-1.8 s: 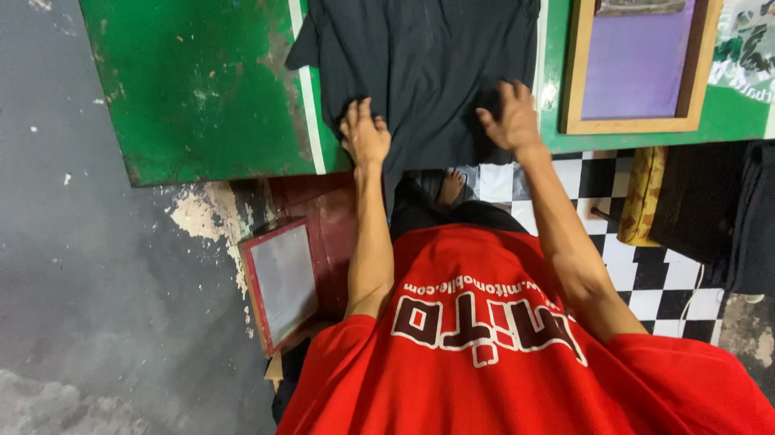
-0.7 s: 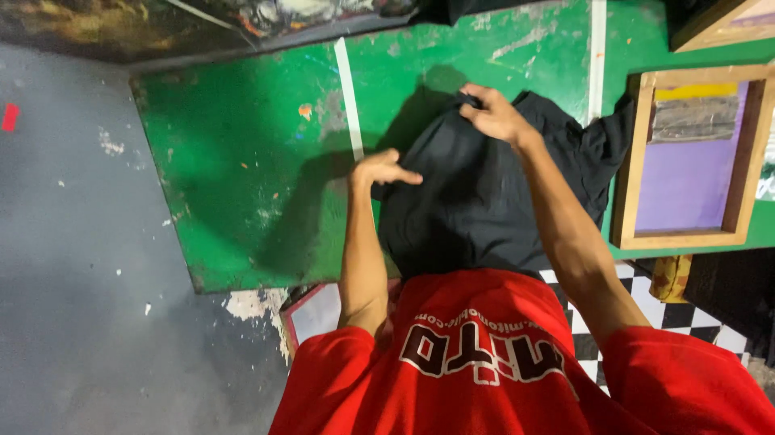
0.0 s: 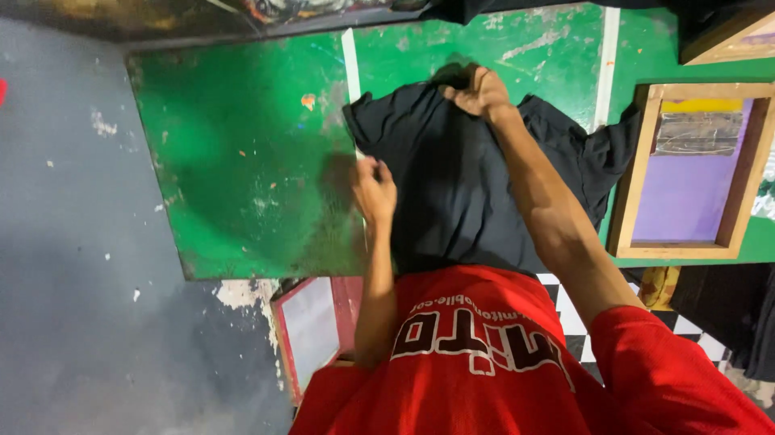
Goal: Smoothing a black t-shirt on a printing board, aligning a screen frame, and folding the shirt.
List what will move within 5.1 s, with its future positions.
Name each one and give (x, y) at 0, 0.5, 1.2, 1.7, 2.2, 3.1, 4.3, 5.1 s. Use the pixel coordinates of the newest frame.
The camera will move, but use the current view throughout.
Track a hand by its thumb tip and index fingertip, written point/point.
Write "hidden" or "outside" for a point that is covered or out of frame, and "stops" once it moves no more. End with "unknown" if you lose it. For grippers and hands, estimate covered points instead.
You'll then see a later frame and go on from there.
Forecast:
black t-shirt: (472, 181) (477, 172) (490, 183) (509, 169) (514, 127) (516, 162) (506, 136) (484, 136)
left hand: (380, 165)/(374, 163) (402, 211)/(399, 208) (411, 189)/(408, 171) (458, 116)/(440, 93) (442, 51)/(426, 29) (422, 226)/(415, 222) (425, 230)/(424, 233) (395, 209)/(385, 200)
right hand: (444, 90)/(468, 75) (498, 65)/(495, 72) (518, 126)/(527, 114) (541, 90)/(566, 63) unknown

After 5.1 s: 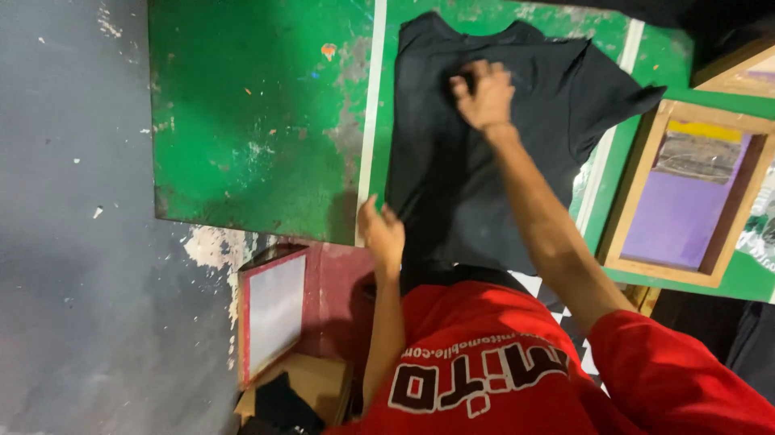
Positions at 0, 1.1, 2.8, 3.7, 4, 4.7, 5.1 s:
black t-shirt: (490, 147) (494, 151) (538, 175) (514, 183) (506, 173) (513, 185) (515, 176)
left hand: (384, 207)/(376, 195) (406, 209)/(395, 212) unknown
right hand: (453, 79)/(466, 69) (559, 233)/(583, 234) (577, 276)/(571, 283) (585, 271)/(592, 273) (563, 273)/(582, 268) (562, 112)/(585, 90) (564, 83)/(591, 56)

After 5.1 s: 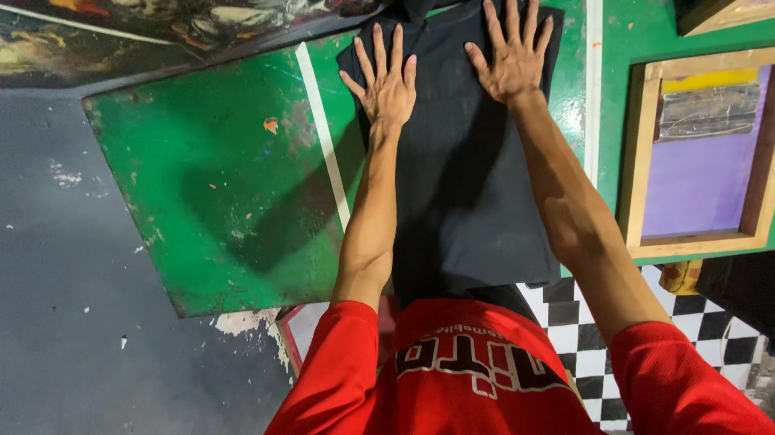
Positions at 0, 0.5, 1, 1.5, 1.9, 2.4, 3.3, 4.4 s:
black t-shirt: (463, 151) (449, 160) (431, 185) (406, 171) (416, 184) (438, 176) stops
wooden screen frame with purple mesh: (705, 153) (705, 153) (705, 153) (705, 153) (705, 153) (676, 162) (575, 204) (441, 167)
squeegee with yellow blade: (708, 105) (708, 105) (708, 105) (708, 105) (708, 105) (708, 105) (588, 161) (430, 126)
left hand: (413, 60)/(396, 30) (408, 228)/(379, 209) (369, 237)/(358, 235) (399, 234)/(389, 217) (483, 228)/(485, 216) (563, 177)/(546, 160) (484, 189)/(469, 174) (385, 168)/(370, 160)
right hand: (466, 45)/outside (510, 212)/(547, 187) (514, 236)/(530, 227) (466, 232)/(475, 206) (582, 232)/(601, 217) (686, 191)/(721, 175) (609, 216)/(632, 199) (496, 166)/(519, 150)

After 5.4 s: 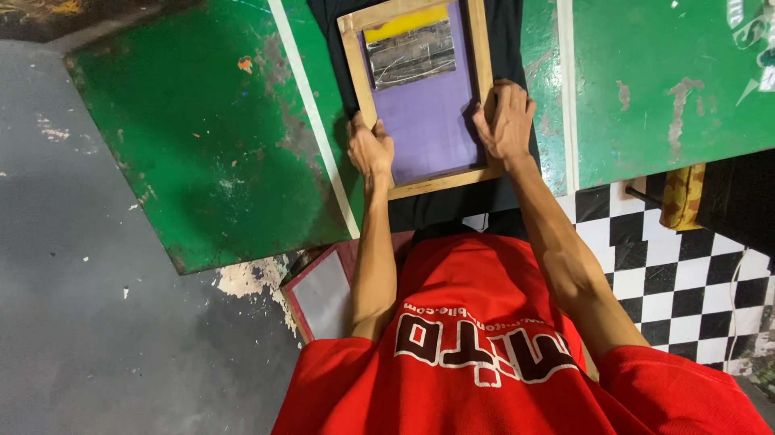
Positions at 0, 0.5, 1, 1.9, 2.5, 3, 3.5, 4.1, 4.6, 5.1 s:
squeegee with yellow blade: (409, 47) (412, 45) (409, 46) (421, 48) (428, 145) (418, 86) (420, 98) (435, 185) (413, 48) (425, 179)
left hand: (378, 123)/(359, 114) (404, 86)/(425, 34) (414, 70)/(421, 22) (424, 78)/(435, 31) (432, 167)/(439, 124) (425, 117)/(431, 71) (430, 128)/(434, 82) (439, 198)/(445, 164) (420, 77)/(426, 30) (431, 197)/(435, 159)
right hand: (478, 106)/(494, 93) (481, 98)/(482, 75) (480, 99)/(479, 74) (484, 105)/(485, 85) (484, 108)/(483, 87) stops

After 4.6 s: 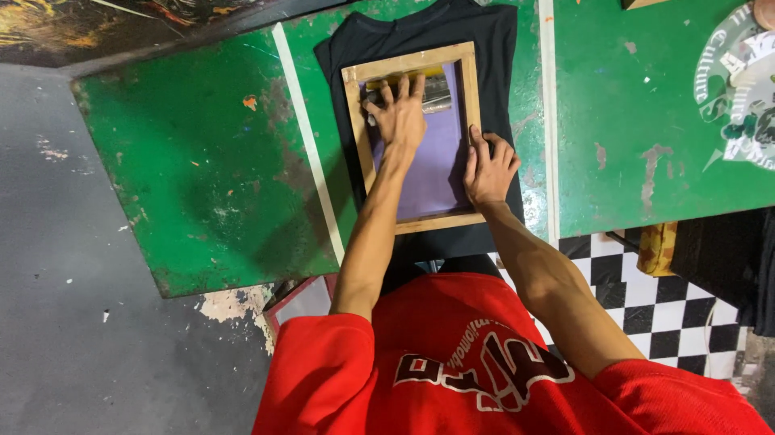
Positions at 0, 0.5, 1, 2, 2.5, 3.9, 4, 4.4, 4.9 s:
wooden screen frame with purple mesh: (415, 137) (416, 139) (419, 149) (412, 144) (413, 163) (422, 155) (422, 157) (424, 149) (419, 146)
squeegee with yellow blade: (407, 93) (414, 216) (407, 108) (399, 106) (398, 112) (410, 121) (410, 121) (414, 112) (410, 107)
left hand: (414, 118)/(421, 77) (420, 232)/(425, 196) (407, 134)/(419, 93) (399, 232)/(400, 216) (393, 238)/(395, 218) (413, 204)/(412, 183) (412, 186)/(413, 160) (406, 141)/(425, 99) (417, 135)/(419, 92)
right hand: (472, 151)/(473, 130) (468, 151)/(468, 132) (471, 160)/(473, 140) (467, 230)/(470, 213) (467, 233)/(475, 209) (463, 194)/(481, 170) (468, 178)/(483, 154) (480, 169)/(482, 147) (474, 167)/(477, 146)

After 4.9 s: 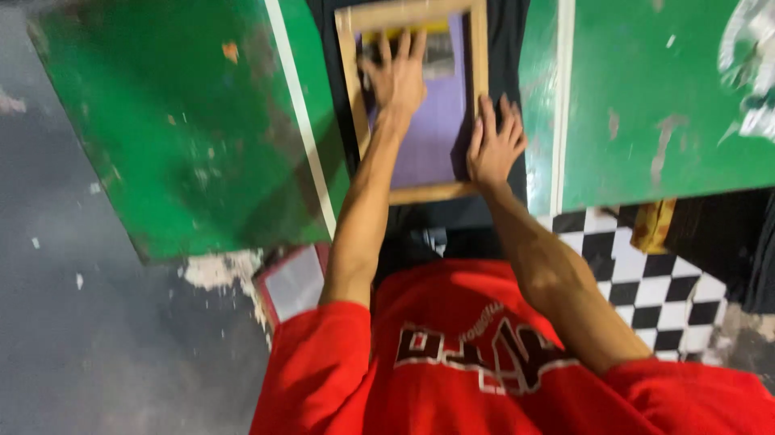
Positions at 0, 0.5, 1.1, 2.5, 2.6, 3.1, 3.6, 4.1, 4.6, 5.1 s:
wooden screen frame with purple mesh: (418, 100) (424, 105) (426, 110) (415, 110) (415, 110) (417, 111) (415, 109) (414, 107) (411, 119) (420, 117)
squeegee with yellow blade: (409, 53) (425, 179) (422, 106) (415, 165) (413, 121) (416, 169) (410, 76) (412, 179) (406, 82) (411, 80)
left hand: (415, 89)/(420, 37) (429, 191)/(433, 150) (422, 128)/(431, 84) (424, 185)/(426, 143) (424, 153)/(426, 101) (418, 175)/(429, 138) (414, 108)/(422, 56) (416, 198)/(425, 155) (408, 115)/(418, 69) (412, 173)/(410, 129)
right hand: (478, 127)/(483, 103) (480, 130)/(485, 104) (482, 135)/(488, 109) (477, 135)/(485, 109) (478, 136)/(485, 110) (478, 133)/(485, 107) (477, 134)/(483, 108) (473, 134)/(480, 108) (471, 143)/(478, 117) (476, 144)/(482, 118)

